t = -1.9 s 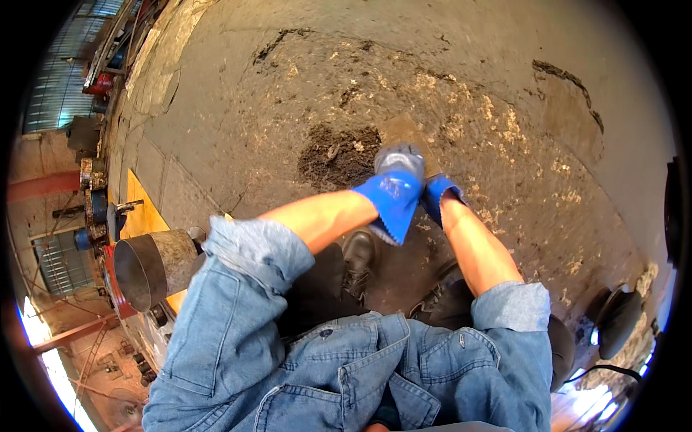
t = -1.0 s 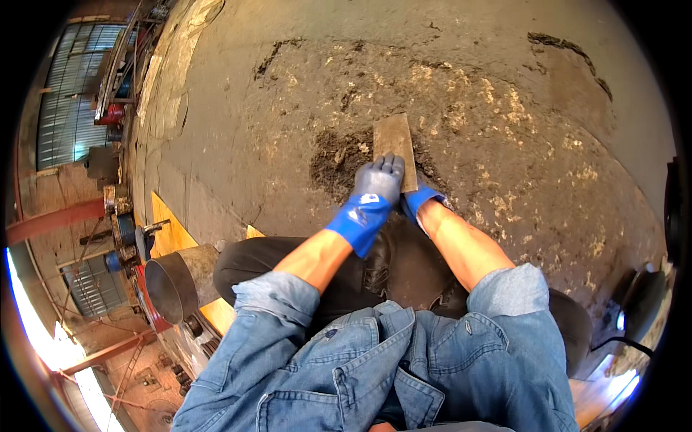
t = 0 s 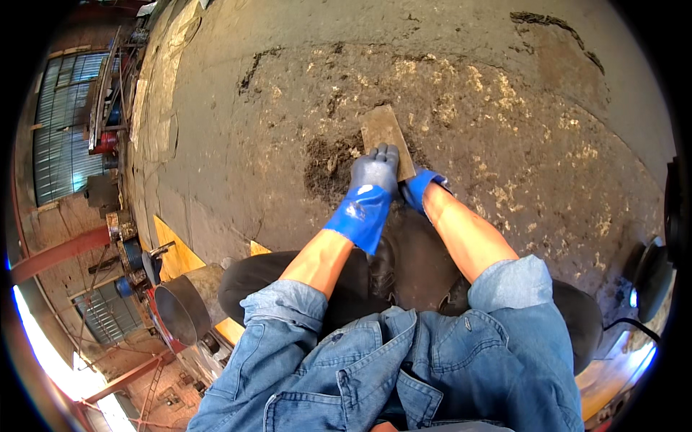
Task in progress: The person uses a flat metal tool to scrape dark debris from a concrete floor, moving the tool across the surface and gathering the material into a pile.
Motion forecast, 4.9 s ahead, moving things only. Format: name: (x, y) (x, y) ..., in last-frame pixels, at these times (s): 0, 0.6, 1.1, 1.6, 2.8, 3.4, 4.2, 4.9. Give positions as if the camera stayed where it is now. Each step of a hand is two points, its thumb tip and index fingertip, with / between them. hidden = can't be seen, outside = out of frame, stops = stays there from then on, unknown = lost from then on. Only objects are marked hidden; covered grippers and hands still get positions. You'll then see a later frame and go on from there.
flat rectangular metal trowel: (387, 143) (391, 145) (393, 139) (393, 137) hidden hidden hidden (354, 104)
left hand: (386, 165)/(389, 144) (394, 177)/(398, 150) (394, 171)/(400, 144) (396, 162)/(399, 139) (344, 140)/(342, 124) (342, 138)/(339, 123) (341, 134)/(339, 122) (348, 118)/(346, 106)
right hand: (398, 147)/(387, 146) (406, 188)/(407, 179) (418, 197)/(420, 190) (420, 186)/(424, 178) unknown

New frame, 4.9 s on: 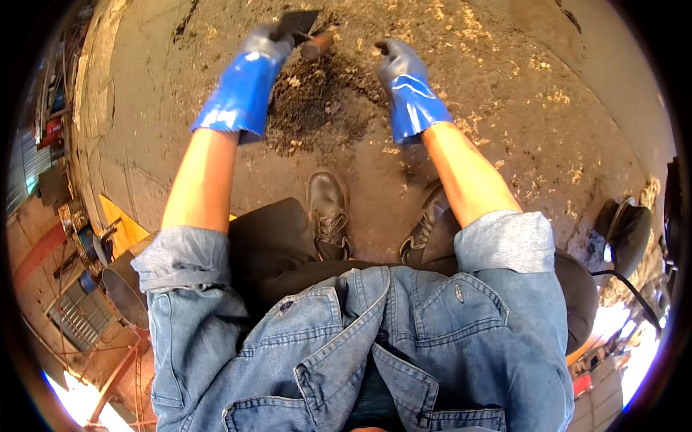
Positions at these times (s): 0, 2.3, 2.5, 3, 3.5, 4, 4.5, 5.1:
flat rectangular metal trowel: (296, 27) (310, 47) (311, 44) (305, 43) (294, 27) (312, 31) (297, 31) (290, 25)
left hand: (288, 42)/(287, 31) (311, 72)/(312, 50) (312, 69)/(311, 47) (306, 68)/(310, 42) (298, 51)/(301, 32) (311, 48)/(312, 31) (302, 38)/(301, 35) (291, 30)/(295, 23)
right hand: (387, 52)/(382, 43) (358, 74)/(348, 65) (342, 83)/(331, 72) (342, 77)/(327, 64) (313, 34)/(295, 35) (330, 48)/(315, 49) (311, 33)/(295, 36) (313, 34)/(299, 32)

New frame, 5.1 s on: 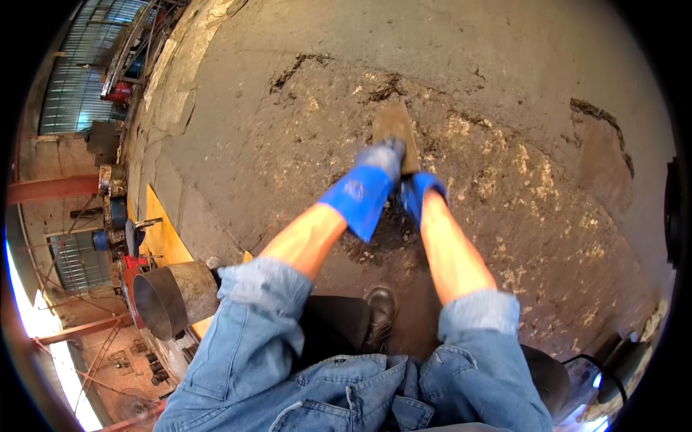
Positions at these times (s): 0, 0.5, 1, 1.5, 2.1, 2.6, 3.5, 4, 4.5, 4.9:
flat rectangular metal trowel: (395, 137) (400, 124) (414, 130) (400, 113) (402, 117) (404, 118) (421, 123) (427, 154) (424, 153) (436, 148)
left hand: (398, 151)/(401, 140) (410, 145)/(407, 134) (423, 133)/(414, 130) (408, 129)/(400, 128) (409, 136)/(407, 125) (400, 138)/(408, 120) (425, 139)/(428, 129) (430, 172)/(429, 155) (420, 170)/(430, 155) (438, 170)/(443, 154)
right hand: (412, 151)/(399, 142) (429, 175)/(428, 168) (435, 148)/(423, 137) (424, 171)/(424, 161) (424, 178)/(424, 171) (425, 167)/(422, 155) (436, 151)/(425, 141) (444, 160)/(429, 150) (429, 162)/(413, 154) (456, 217)/(453, 208)

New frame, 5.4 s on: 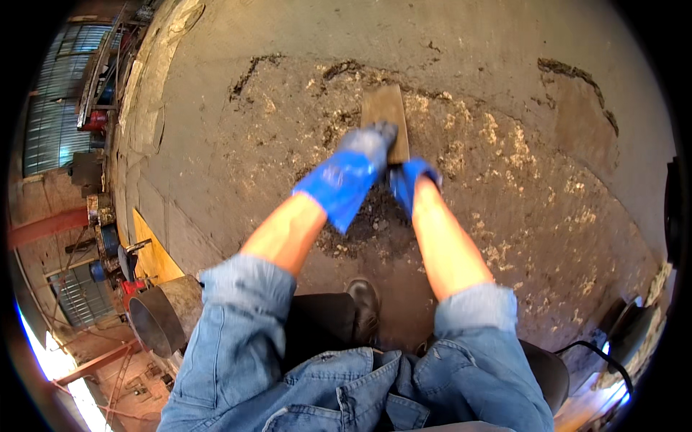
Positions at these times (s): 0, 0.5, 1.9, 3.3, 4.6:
flat rectangular metal trowel: (385, 123) (398, 137) (374, 167) (294, 205) (254, 198)
left hand: (393, 138)/(390, 133) (397, 158)/(403, 139) (381, 200)/(379, 175) (307, 233)/(296, 206) (266, 209)/(268, 197)
right hand: (404, 146)/(387, 144) (432, 175)/(425, 164) (411, 219)/(412, 206) (313, 212)/(303, 213) (286, 223)/(281, 208)

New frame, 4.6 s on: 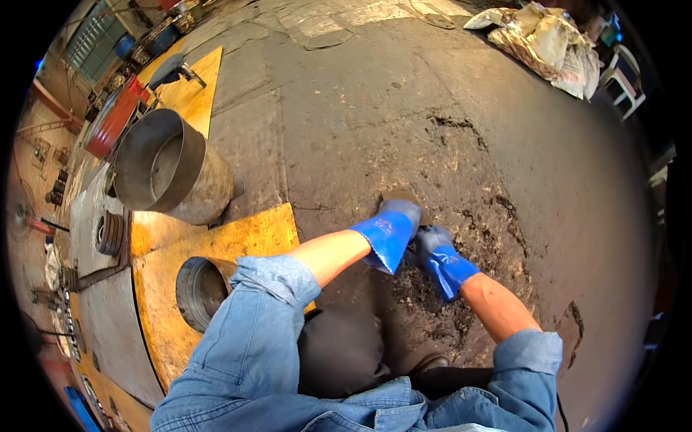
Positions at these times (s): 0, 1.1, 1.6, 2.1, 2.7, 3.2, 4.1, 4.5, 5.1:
flat rectangular metal trowel: (400, 206) (384, 205) (386, 204) (381, 223) (335, 204) (315, 181) (320, 206) (322, 258) (313, 221)
left hand: (405, 226)/(409, 218) (384, 236)/(388, 214) (391, 233)/(389, 212) (387, 245)/(386, 226) (342, 219)/(342, 203) (316, 199)/(319, 186) (323, 228)/(328, 215) (317, 280)/(329, 261) (316, 247)/(318, 222)
right hand: (402, 249)/(406, 235) (369, 232)/(372, 222) (375, 228)/(377, 218) (372, 239)/(371, 228) (345, 237)/(341, 229) (318, 216)/(316, 219) (332, 246)/(330, 237) (492, 282)/(488, 268) (523, 309)/(524, 295)

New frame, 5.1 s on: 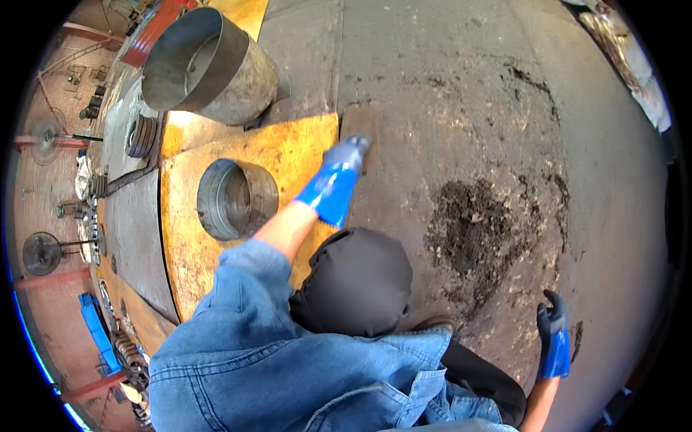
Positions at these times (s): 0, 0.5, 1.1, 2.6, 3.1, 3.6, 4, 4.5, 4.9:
flat rectangular metal trowel: (356, 138) (344, 108) (348, 94) (361, 95) (360, 80) (366, 69) (390, 76) (420, 98) (428, 93)
left hand: (353, 167)/(361, 140) (357, 121)/(354, 122) (353, 108)/(353, 104) (360, 117)/(368, 99) (361, 96)/(365, 86) (371, 93)/(375, 81) (398, 96)/(401, 93) (423, 116)/(423, 105) (422, 121)/(423, 104)
right hand: (542, 305)/(548, 290) (541, 305)/(545, 289) (534, 290)/(538, 275) (536, 291)/(540, 275) (529, 291)/(532, 275) (528, 292)/(531, 276) (512, 292)/(518, 272) (482, 233)/(483, 210) (500, 241)/(502, 224)

